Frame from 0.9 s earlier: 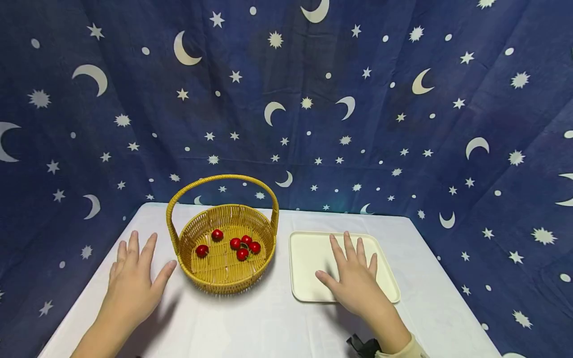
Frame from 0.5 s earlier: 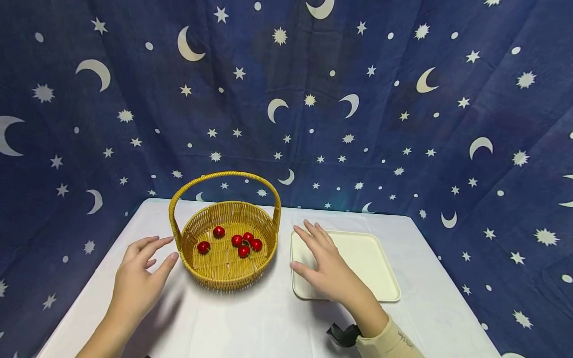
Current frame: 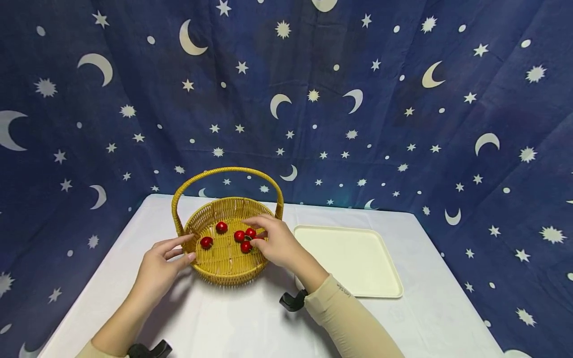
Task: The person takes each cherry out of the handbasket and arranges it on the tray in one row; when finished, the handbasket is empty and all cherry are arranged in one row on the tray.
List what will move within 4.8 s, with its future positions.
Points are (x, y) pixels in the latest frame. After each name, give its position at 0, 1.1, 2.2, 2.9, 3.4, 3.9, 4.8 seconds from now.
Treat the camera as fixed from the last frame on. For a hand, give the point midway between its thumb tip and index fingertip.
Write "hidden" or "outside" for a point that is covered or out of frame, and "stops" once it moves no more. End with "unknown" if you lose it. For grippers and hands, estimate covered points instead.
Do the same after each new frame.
red cherry: (245, 247) (236, 253) (222, 254) (281, 236) (305, 239) (302, 242) (299, 241)
right hand: (247, 233) (238, 256) (221, 258) (282, 238) (306, 240) (305, 243) (268, 237)

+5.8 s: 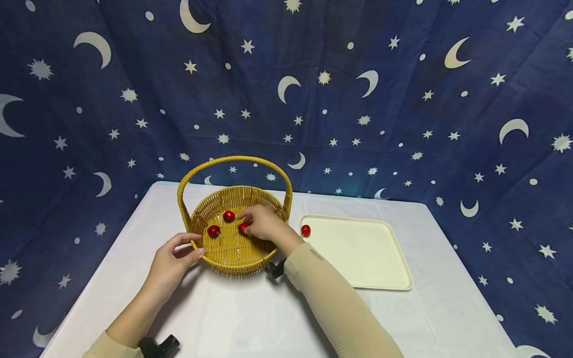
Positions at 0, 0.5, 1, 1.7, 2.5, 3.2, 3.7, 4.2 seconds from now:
red cherry: (243, 228) (238, 230) (255, 222) (323, 227) (319, 231) stops
right hand: (241, 228) (235, 232) (252, 223) (321, 228) (319, 231) (308, 221) (257, 222) (246, 218)

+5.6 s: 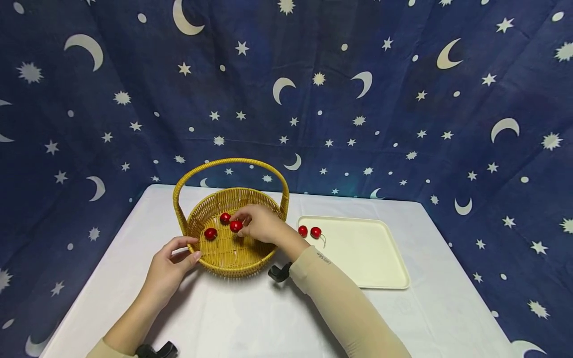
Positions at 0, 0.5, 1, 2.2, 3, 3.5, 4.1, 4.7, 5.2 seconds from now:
red cherry: (235, 226) (276, 227) (331, 229) (331, 236) stops
red cherry: (210, 234) (210, 234) (210, 234) (210, 234) (210, 234) (210, 234) (210, 234) (208, 244) (207, 255)
right hand: (235, 229) (275, 231) (332, 232) (334, 236) (324, 230) (267, 231) (217, 231) (207, 243) (208, 258)

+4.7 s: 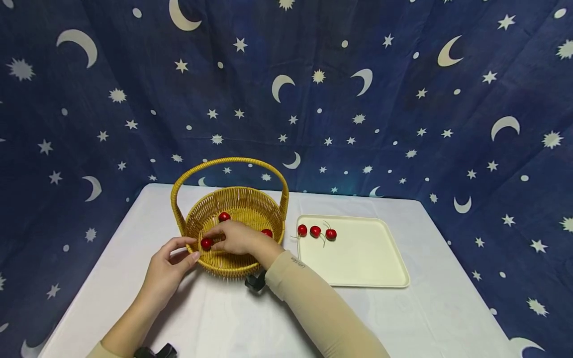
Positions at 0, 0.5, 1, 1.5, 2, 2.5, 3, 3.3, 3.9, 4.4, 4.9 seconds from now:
red cherry: (207, 244) (206, 256) (213, 245) (242, 233) (299, 234) (341, 234) (346, 236) stops
right hand: (206, 243) (207, 258) (213, 249) (244, 236) (300, 236) (343, 236) (349, 238) (351, 237) (347, 235) (348, 229) (296, 230)

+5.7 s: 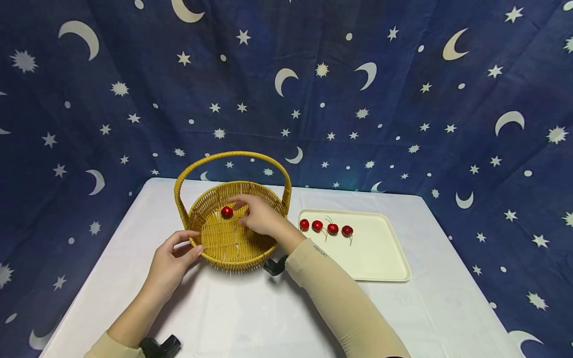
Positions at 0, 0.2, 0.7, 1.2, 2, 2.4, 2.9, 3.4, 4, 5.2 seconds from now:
red cherry: (227, 212) (227, 212) (225, 213) (233, 224) (247, 215) (292, 225) (353, 232) (363, 233) stops
right hand: (233, 212) (232, 213) (228, 221) (229, 231) (246, 219) (292, 229) (353, 235) (363, 235) (360, 223) (248, 220)

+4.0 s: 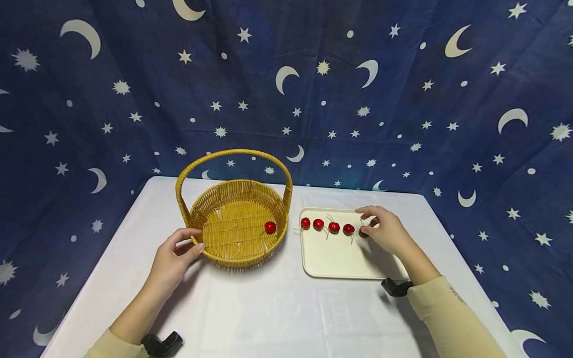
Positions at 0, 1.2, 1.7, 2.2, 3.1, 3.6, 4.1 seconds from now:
red cherry: (270, 228) hidden (253, 237) (243, 242) (328, 228) (380, 232) (377, 232)
right hand: (361, 221) (249, 218) (251, 237) (244, 244) (329, 231) (383, 234) (382, 235)

